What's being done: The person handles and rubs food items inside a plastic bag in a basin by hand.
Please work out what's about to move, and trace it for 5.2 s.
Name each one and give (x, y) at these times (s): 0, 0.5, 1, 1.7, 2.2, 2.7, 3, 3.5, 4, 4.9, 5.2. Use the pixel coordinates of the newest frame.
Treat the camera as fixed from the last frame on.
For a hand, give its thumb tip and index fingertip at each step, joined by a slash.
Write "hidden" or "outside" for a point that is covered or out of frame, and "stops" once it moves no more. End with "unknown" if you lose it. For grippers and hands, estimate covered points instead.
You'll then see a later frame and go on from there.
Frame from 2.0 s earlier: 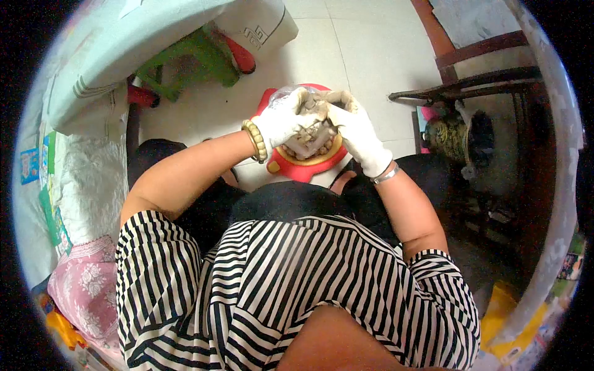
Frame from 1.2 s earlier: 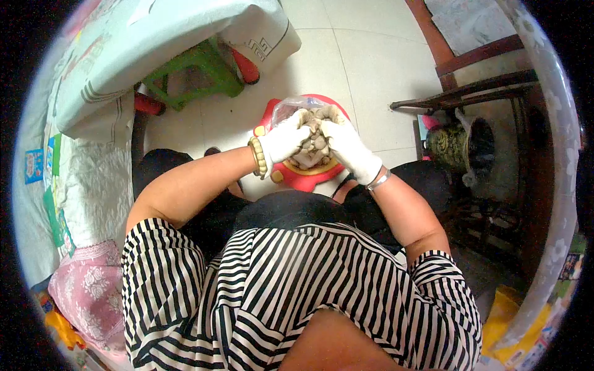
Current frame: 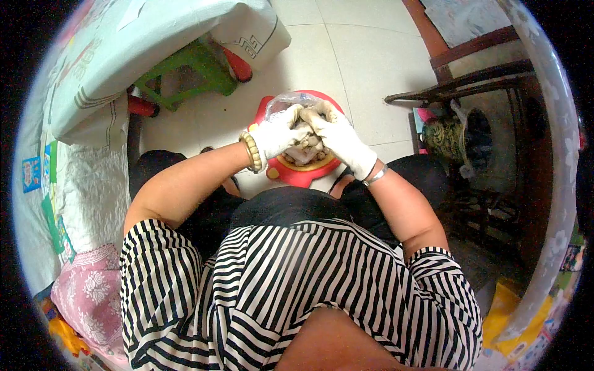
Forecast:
left hand: (308, 131)/(309, 115) (308, 128)/(310, 121) (311, 126)/(310, 119) (301, 108)/(314, 115) (298, 111)/(311, 118) (300, 108)/(310, 113) (301, 116)/(307, 116) (312, 126)/(313, 109) (308, 115)/(307, 113) (309, 126)/(313, 116) (308, 112)/(315, 109)
right hand: (305, 112)/(303, 113) (315, 109)/(306, 107) (314, 109)/(303, 115) (315, 109)/(308, 112) (314, 117)/(306, 118) (327, 107)/(317, 107) (322, 112)/(313, 108) (324, 106)/(318, 105) (317, 108)/(311, 106) (321, 114)/(314, 111) (324, 103)/(314, 104)

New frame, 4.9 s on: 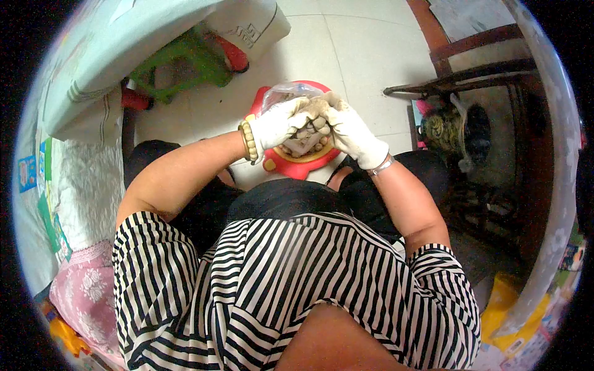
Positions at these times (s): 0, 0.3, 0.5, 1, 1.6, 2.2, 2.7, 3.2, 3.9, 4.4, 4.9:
handful of peanuts in shells: (313, 112) (314, 106) (315, 106) (312, 113) (305, 112) (300, 112) (301, 107) (302, 105) (314, 110) (311, 115) (306, 110)
left hand: (307, 117)/(311, 107) (306, 102)/(313, 99) (306, 98)/(316, 101) (310, 99)/(323, 101) (302, 88)/(321, 101) (298, 94)/(312, 99) (304, 104)/(310, 96) (306, 106)/(313, 99) (312, 107)/(320, 102) (313, 98)/(322, 104) (306, 94)/(317, 99)
right hand: (320, 103)/(312, 101) (323, 93)/(312, 93) (320, 97)/(313, 94) (317, 108)/(312, 105) (311, 118)/(307, 101) (322, 103)/(317, 96) (318, 104)/(314, 98) (324, 103)/(318, 96) (315, 104)/(308, 102) stops

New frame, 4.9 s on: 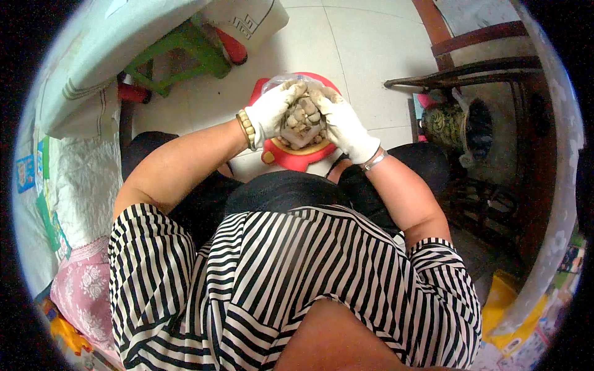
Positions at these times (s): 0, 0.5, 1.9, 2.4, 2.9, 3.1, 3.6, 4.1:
left hand: (303, 86)/(315, 91) (290, 72)/(308, 85) (310, 103)/(308, 90) (311, 105)/(311, 96) (308, 107)/(306, 100) (308, 115)/(309, 104) (306, 119)/(303, 110) (305, 122)/(304, 109)
right hand: (315, 94)/(304, 87) (313, 99)/(308, 95) (334, 81)/(324, 81) (334, 135)/(336, 135) (321, 131)/(319, 126) (317, 128)/(316, 124) (317, 131)/(319, 126) (310, 130)/(314, 125)

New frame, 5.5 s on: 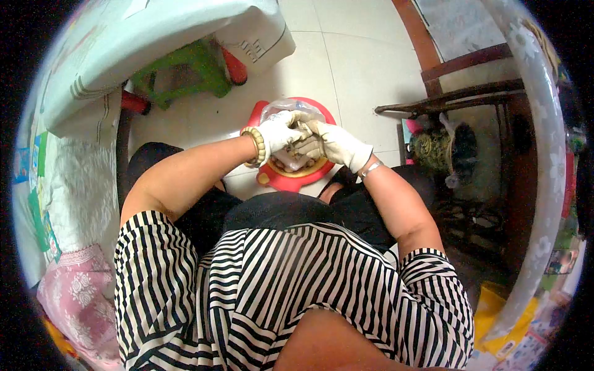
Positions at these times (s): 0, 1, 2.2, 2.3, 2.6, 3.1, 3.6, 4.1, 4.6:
left hand: (305, 137)/(309, 122) (303, 141)/(311, 127) (310, 147)/(320, 130) (311, 148)/(322, 131) (316, 144)/(327, 131) (308, 138)/(311, 118) (310, 143)/(316, 120) (308, 134)/(316, 116) (307, 130)/(317, 111)
right hand: (309, 125)/(299, 133) (308, 132)/(296, 131) (306, 135)/(296, 137) (308, 135)/(298, 138) (310, 133)/(301, 135) (307, 123)/(298, 124) (312, 132)/(302, 129) (314, 123)/(302, 123) (315, 118)/(304, 116)

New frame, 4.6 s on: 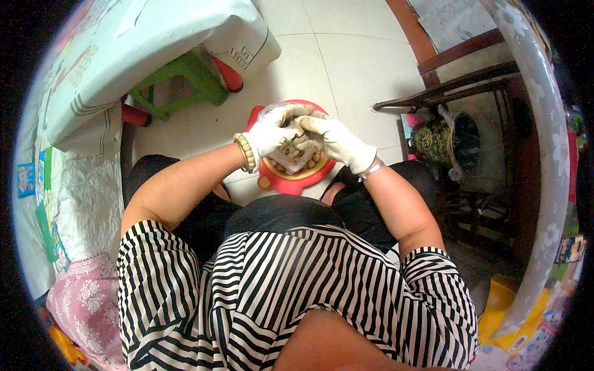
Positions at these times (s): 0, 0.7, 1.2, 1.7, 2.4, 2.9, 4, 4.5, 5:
left hand: (300, 132)/(309, 112) (306, 148)/(311, 126) (302, 140)/(314, 123) (305, 139)/(317, 124) (296, 121)/(303, 108) (298, 120)/(303, 114) (296, 121)/(299, 119) (290, 116)/(294, 112) (298, 126)/(294, 123)
right hand: (306, 119)/(295, 118) (304, 129)/(291, 123) (302, 134)/(291, 123) (305, 133)/(292, 121) (313, 128)/(297, 113) (297, 129)/(291, 126) (302, 123)/(297, 126) (304, 117)/(295, 118) (297, 124)/(297, 126)

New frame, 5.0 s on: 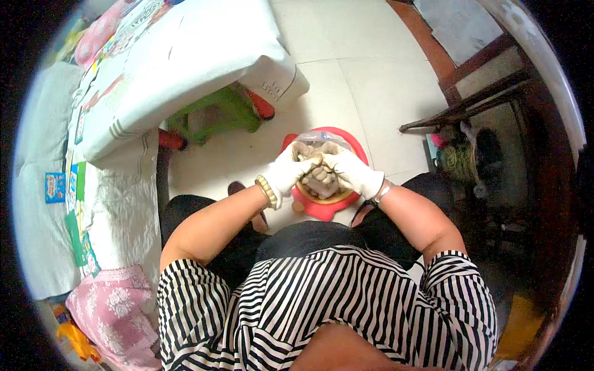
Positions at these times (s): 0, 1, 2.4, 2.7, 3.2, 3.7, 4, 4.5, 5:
handful of peanuts in shells: (320, 162) (327, 159) (329, 159) (330, 156) (330, 162) (335, 161) (337, 161) stops
left hand: (320, 157)/(317, 154) (326, 155)/(326, 149) (327, 151)/(329, 148) (326, 148)/(329, 144) (332, 163)/(330, 154) (336, 163)/(331, 158) (335, 162)/(334, 156) (339, 160)/(340, 156) (338, 155)/(340, 150)
right hand: (320, 154)/(320, 156) (333, 150)/(327, 159) (337, 152)/(333, 153) (340, 148)/(334, 147) (334, 156)/(333, 161) (337, 153)/(331, 160) (336, 157)/(330, 162) (342, 153)/(333, 157) (347, 149)/(339, 151)

